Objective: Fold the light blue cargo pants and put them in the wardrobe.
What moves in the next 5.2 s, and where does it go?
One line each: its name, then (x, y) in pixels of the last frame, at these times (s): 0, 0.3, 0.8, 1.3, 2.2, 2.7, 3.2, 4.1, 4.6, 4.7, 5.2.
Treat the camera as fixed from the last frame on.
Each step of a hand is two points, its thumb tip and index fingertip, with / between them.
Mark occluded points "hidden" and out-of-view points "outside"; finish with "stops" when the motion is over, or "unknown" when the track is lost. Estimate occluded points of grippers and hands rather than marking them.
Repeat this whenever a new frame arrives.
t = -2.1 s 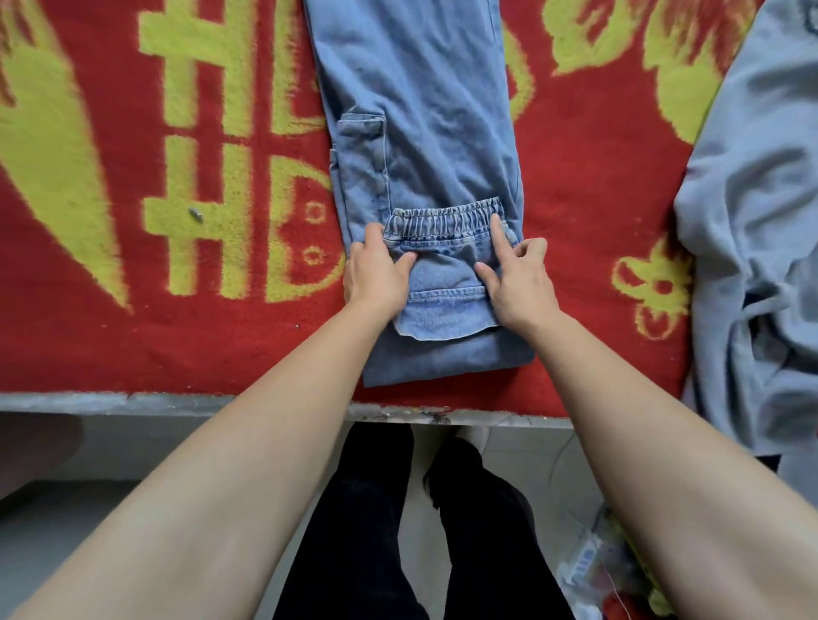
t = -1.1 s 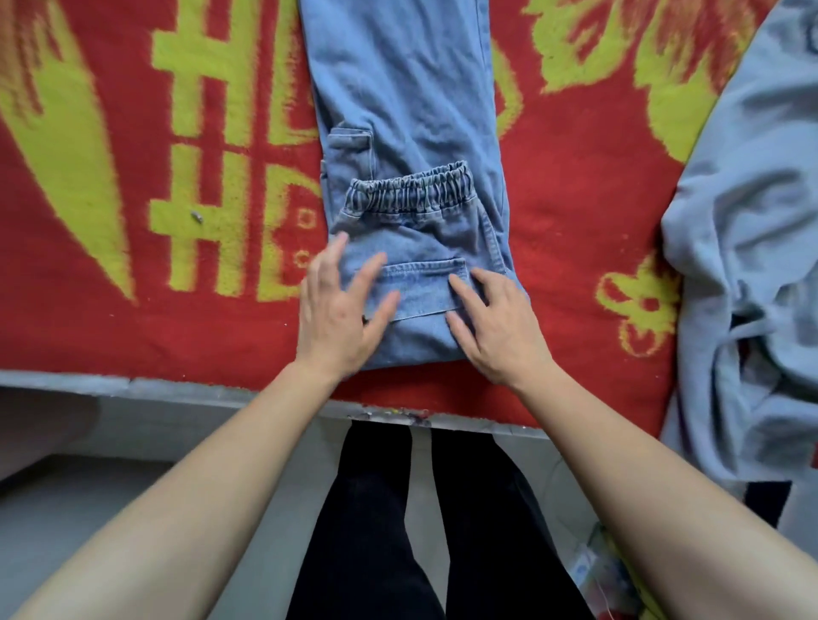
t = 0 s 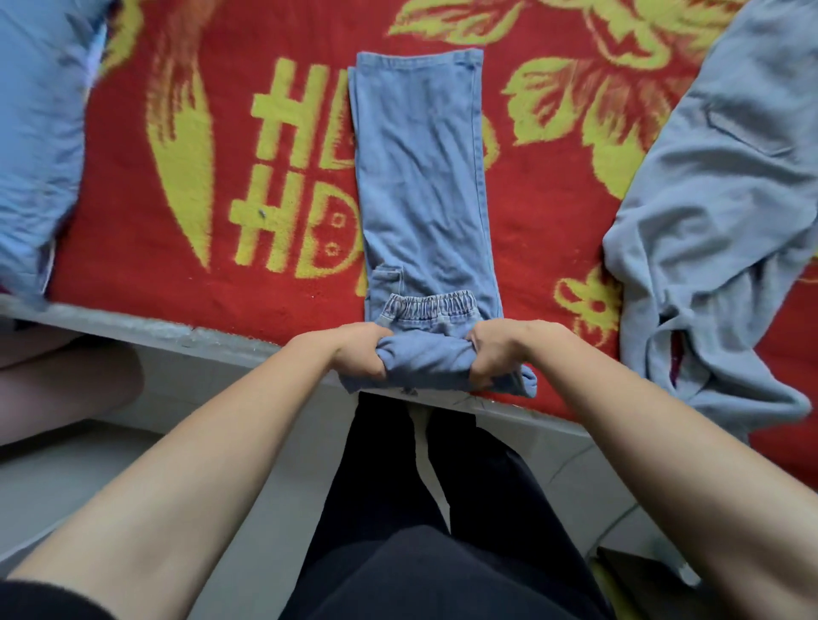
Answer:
light blue cargo pants: (426, 243) (435, 227) (425, 197) (426, 194) (428, 204) (429, 230) (429, 241) (430, 253) (434, 281) (428, 280) outside
left hand: (380, 375)/(385, 364) (380, 299)/(383, 286) (368, 172)/(352, 174) (370, 156)/(346, 159) (381, 102)/(354, 99) (371, 219)/(373, 215) (384, 226)/(376, 256) (407, 242)/(390, 194) (389, 264)/(387, 257) (382, 279)/(379, 264) outside
right hand: (486, 382)/(490, 376) (492, 297)/(494, 280) (471, 156)/(475, 137) (470, 148)/(486, 134) (439, 87)/(470, 96) (476, 204)/(480, 195) (468, 231)/(483, 251) (441, 236)/(435, 182) (464, 254)/(454, 245) (459, 250)/(442, 239) (103, 298)/outside

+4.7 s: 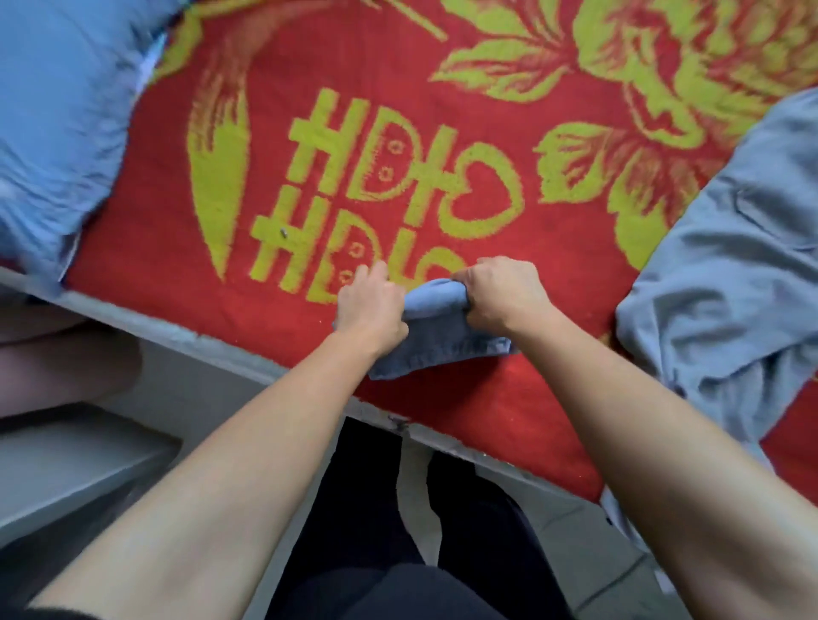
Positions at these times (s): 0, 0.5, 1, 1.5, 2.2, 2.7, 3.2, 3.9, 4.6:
light blue cargo pants: (437, 327) outside hidden hidden hidden hidden hidden hidden hidden
left hand: (391, 319)/(391, 304) outside unknown
right hand: (472, 303)/(457, 288) (102, 403)/(3, 228) unknown

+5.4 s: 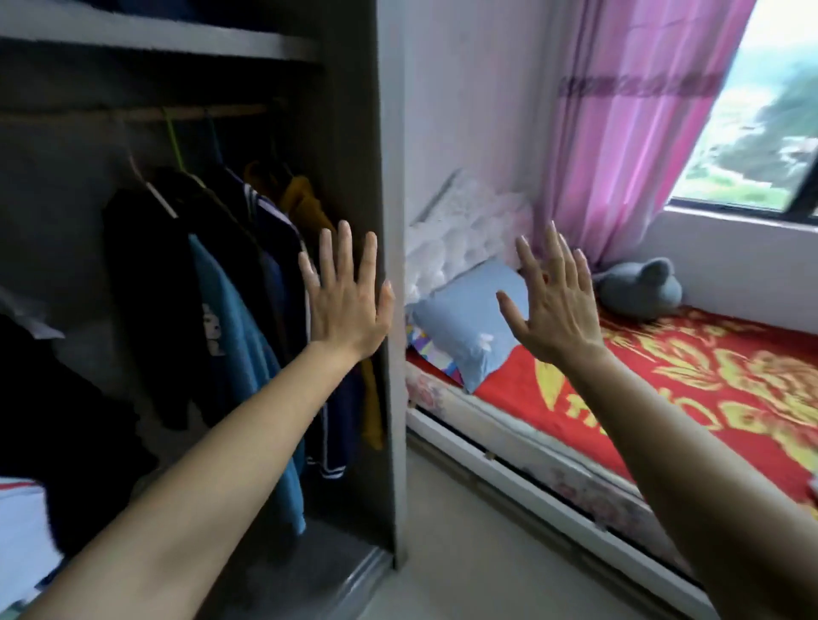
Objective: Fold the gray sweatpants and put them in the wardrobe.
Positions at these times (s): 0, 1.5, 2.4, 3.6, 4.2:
left hand: (384, 282)/(367, 238) outside outside outside outside
right hand: (506, 293)/(526, 238) outside outside outside outside

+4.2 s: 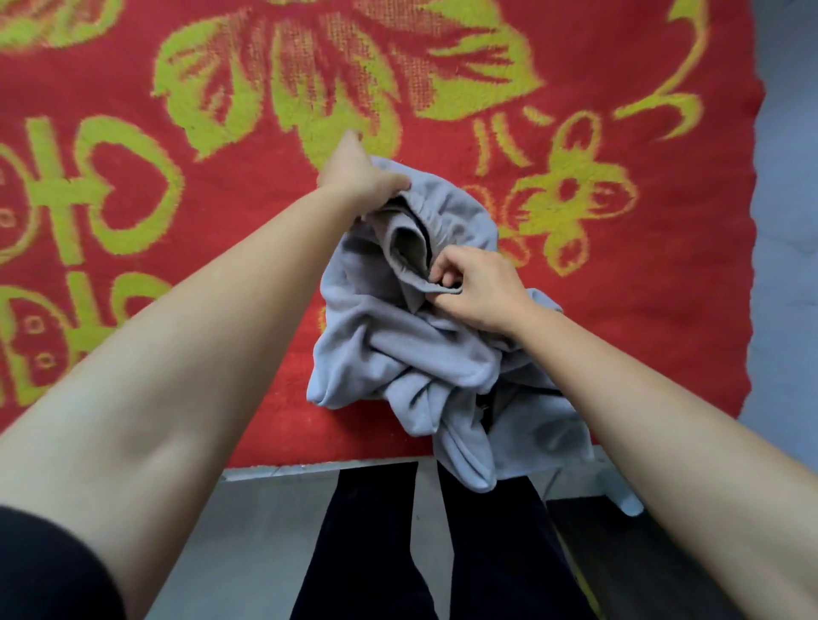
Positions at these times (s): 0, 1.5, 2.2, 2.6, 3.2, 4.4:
gray sweatpants: (428, 332) (440, 348) hidden hidden hidden hidden
left hand: (413, 177)/(362, 138) (234, 291)/(175, 269) unknown
right hand: (438, 295)/(434, 277) (546, 239)/(545, 217) unknown

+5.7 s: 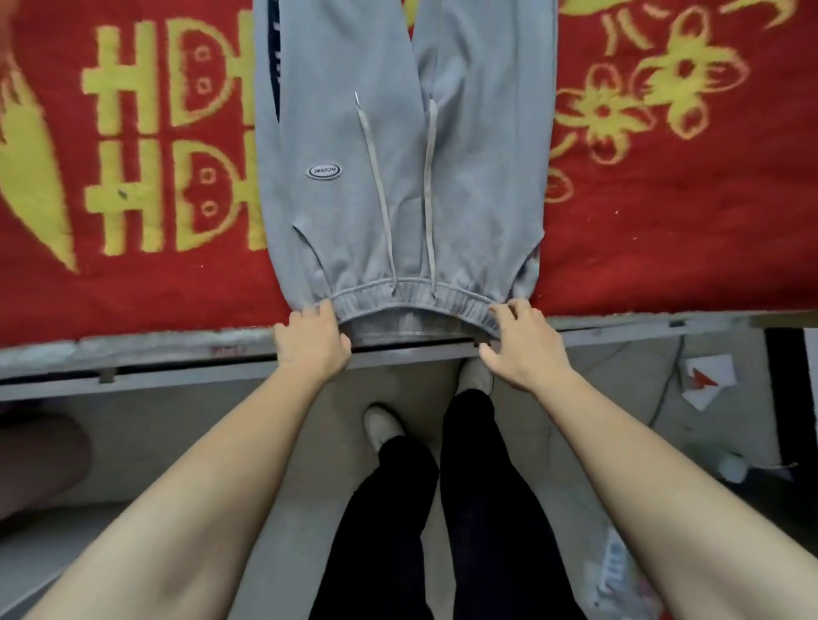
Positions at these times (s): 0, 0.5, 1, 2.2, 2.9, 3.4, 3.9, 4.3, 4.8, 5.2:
gray sweatpants: (409, 160) (406, 202) (406, 200) (335, 163) (318, 150) (324, 108) (351, 93) (344, 64) (331, 55) (325, 62)
left hand: (339, 337)/(322, 317) (321, 334)/(329, 321) (432, 301)/(422, 298) (302, 275)/(290, 268) (273, 291)/(266, 294) (271, 116)/(263, 105) (336, 74)/(325, 57) (334, 76)/(325, 59) (258, 18)/(258, 17) (256, 39)/(253, 53)
right hand: (484, 347)/(494, 313) (497, 351)/(497, 323) (536, 246)/(533, 248) (312, 118)/(327, 121) (259, 153)/(270, 175) (358, 45)/(373, 38) outside outside outside outside

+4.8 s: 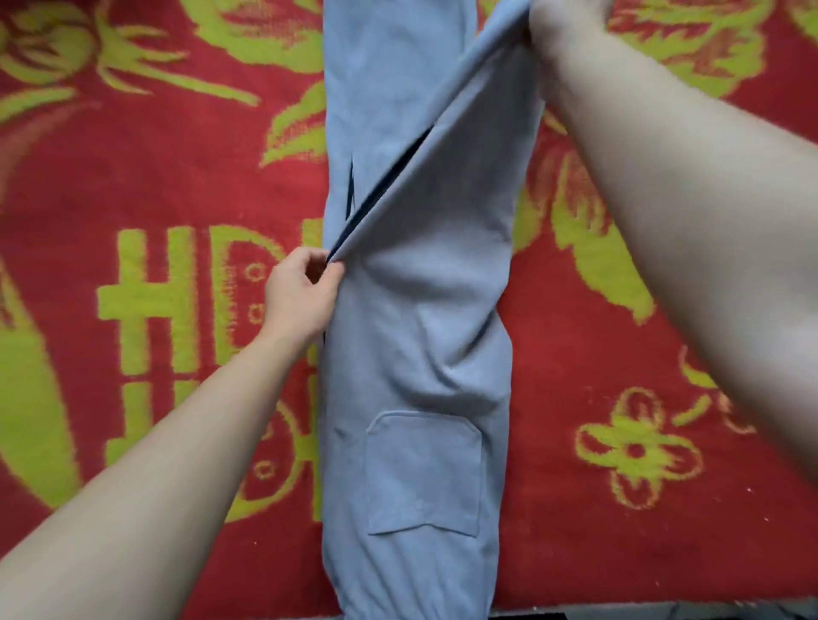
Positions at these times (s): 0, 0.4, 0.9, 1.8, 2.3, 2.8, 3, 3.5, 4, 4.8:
gray sweatpants: (419, 288) (406, 282) (406, 271) (403, 386) (441, 539) outside outside (444, 484) (436, 464) (443, 458)
left hand: (337, 264)/(338, 262) (324, 259)/(317, 269) (337, 218)/(329, 224) (377, 553)/(351, 569) outside outside outside (373, 523)/(377, 522) (399, 534)/(395, 497) (401, 605)/(415, 516)
right hand: outside (368, 111)/(376, 104) (420, 122)/(437, 93) (439, 574)/(461, 572) outside outside outside (531, 489)/(509, 493) (482, 527)/(493, 483) (516, 586)/(478, 525)

